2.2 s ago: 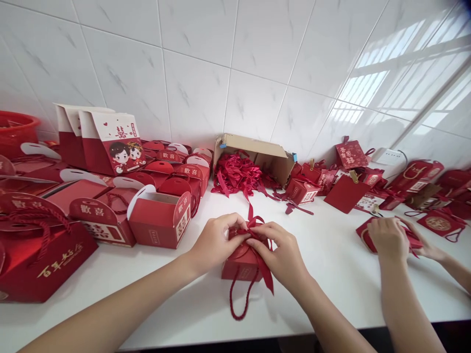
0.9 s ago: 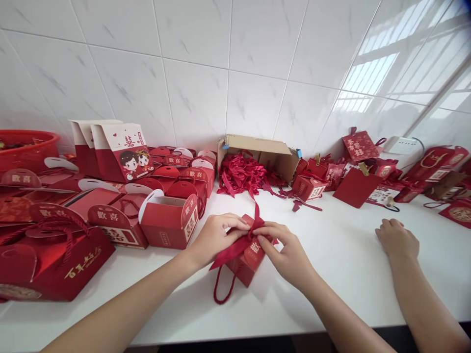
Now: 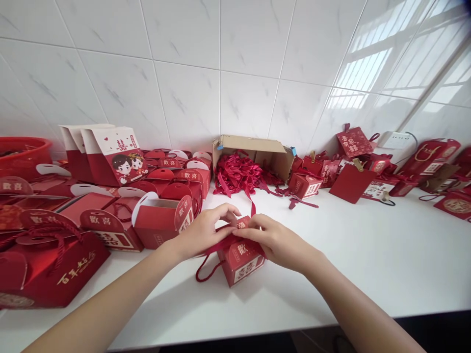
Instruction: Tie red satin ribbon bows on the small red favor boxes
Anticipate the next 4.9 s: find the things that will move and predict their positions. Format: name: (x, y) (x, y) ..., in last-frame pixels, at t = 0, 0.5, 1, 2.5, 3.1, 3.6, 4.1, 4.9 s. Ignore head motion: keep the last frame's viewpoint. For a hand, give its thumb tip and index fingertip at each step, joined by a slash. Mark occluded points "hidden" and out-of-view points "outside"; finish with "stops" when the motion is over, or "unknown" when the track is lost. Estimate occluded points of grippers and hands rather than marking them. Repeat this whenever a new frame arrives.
small red favor box with ribbon bow and cord handle: (241, 255) (239, 255) (240, 261) (238, 260) (241, 260) (238, 260) (241, 257) (322, 214)
left hand: (237, 227)/(239, 219) (234, 220)/(240, 215) (233, 236)/(237, 240) (247, 233)/(226, 237) (246, 240)/(218, 240) (247, 242)/(218, 243) (248, 247)/(234, 237) (224, 216)/(231, 211)
right hand: (254, 238)/(232, 235) (248, 243)/(227, 241) (252, 243)/(230, 253) (257, 235)/(257, 232) (264, 231)/(269, 234) (267, 232)/(279, 238) (268, 226)/(269, 226) (325, 217)/(326, 204)

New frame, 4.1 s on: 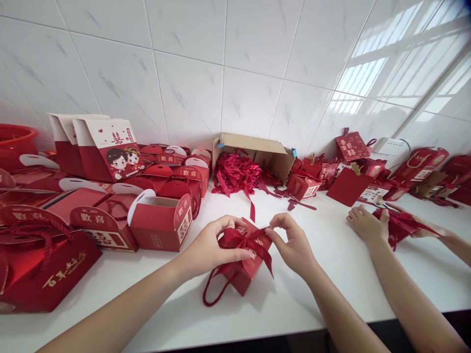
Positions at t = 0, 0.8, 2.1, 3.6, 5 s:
small red favor box with ribbon bow and cord handle: (244, 260) (322, 217) (336, 180) stops
red and white favor box with cartoon couple in red: (110, 149) (110, 149) (110, 149) (110, 149) (245, 202)
dark red strap handle with gold stud: hidden hidden (256, 168) (242, 194) (261, 178)
left hand: (252, 250)/(237, 240) (227, 217)/(232, 212) (232, 173)/(232, 168) (192, 158)/(187, 147) (233, 168)/(234, 160)
right hand: (270, 229)/(271, 228) (325, 220)/(326, 207) (282, 170)/(288, 157) (248, 198)/(247, 190) (259, 180)/(262, 173)

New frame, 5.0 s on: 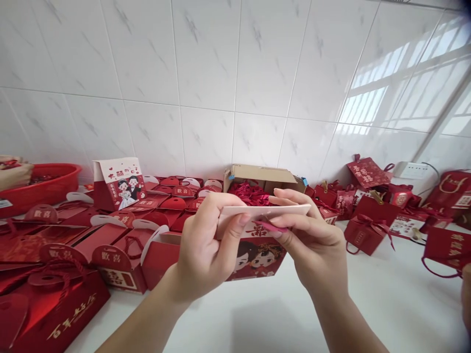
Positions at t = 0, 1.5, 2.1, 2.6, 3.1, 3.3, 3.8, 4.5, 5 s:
red and white favor box with cartoon couple in red: (258, 243) (241, 240) (215, 231) (214, 228) (260, 252) (261, 251) (251, 254) (243, 255) hidden
dark red strap handle with gold stud: (272, 227) (260, 221) (253, 227) (264, 226) (324, 221) (320, 264) (305, 254) (304, 254) (301, 260)
left hand: (245, 217)/(246, 212) (267, 238)/(248, 222) (243, 232)/(221, 229) (238, 223)/(214, 224) (283, 260)/(266, 265) (280, 264)/(267, 272) (278, 266)/(264, 270) (276, 258)/(266, 263) (270, 253)/(256, 259)
right hand: (271, 228)/(273, 224) (265, 226)/(271, 227) (268, 242)/(262, 223) (285, 236)/(287, 234) (339, 203)/(364, 202) (323, 218)/(316, 205) (280, 244)/(270, 240) (279, 243)/(268, 241) (284, 250)/(272, 246)

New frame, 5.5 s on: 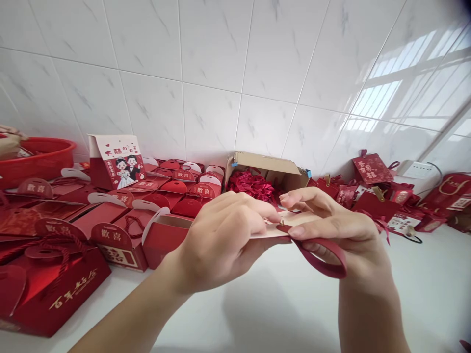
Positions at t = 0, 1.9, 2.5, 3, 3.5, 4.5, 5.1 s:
red and white favor box with cartoon couple in red: (274, 227) hidden (434, 299) stops
dark red strap handle with gold stud: (322, 258) hidden hidden hidden (449, 240) hidden hidden
dark red strap handle with gold stud: hidden (325, 226) hidden hidden (293, 216) (252, 242) (259, 236)

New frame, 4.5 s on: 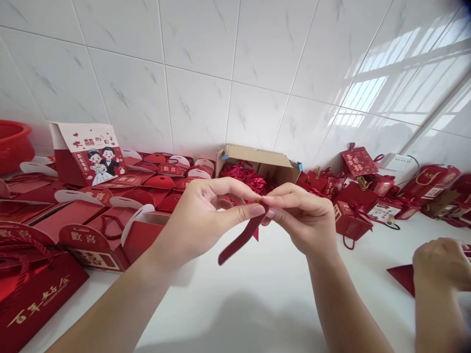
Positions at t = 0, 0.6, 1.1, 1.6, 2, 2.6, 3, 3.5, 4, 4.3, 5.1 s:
red and white favor box with cartoon bride and groom: (88, 155) (88, 155) (88, 155) (158, 158) (198, 160) hidden hidden (302, 223) (257, 252) (257, 264) (264, 240)
dark red strap handle with gold stud: (243, 238) (250, 232) (252, 217) (270, 218) (250, 221) (267, 208) (275, 206) (262, 181) (234, 248) (240, 243) (262, 276)
left hand: (265, 209)/(265, 207) (271, 214)/(271, 214) (210, 148)/(204, 124) unknown
right hand: (267, 215)/(268, 203) (274, 223)/(279, 224) (280, 205)/(285, 203) (316, 216)/(330, 216) (295, 225)/(310, 231) (289, 213)/(297, 220) (298, 200)/(321, 183) (307, 192)/(323, 186) (273, 260)/(282, 259) (275, 260)/(286, 260) (300, 256)/(317, 272)

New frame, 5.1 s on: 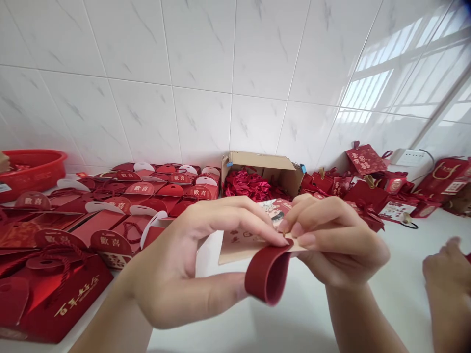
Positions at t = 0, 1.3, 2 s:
red and white favor box with cartoon bride and groom: (258, 233) (256, 221) (242, 215)
dark red strap handle with gold stud: (266, 273) (254, 210) (248, 187)
left hand: (264, 276)/(292, 251) (260, 219)/(265, 178) (251, 197)/(250, 174)
right hand: (291, 247)/(301, 258) (269, 220)/(273, 219) (256, 202)/(263, 200)

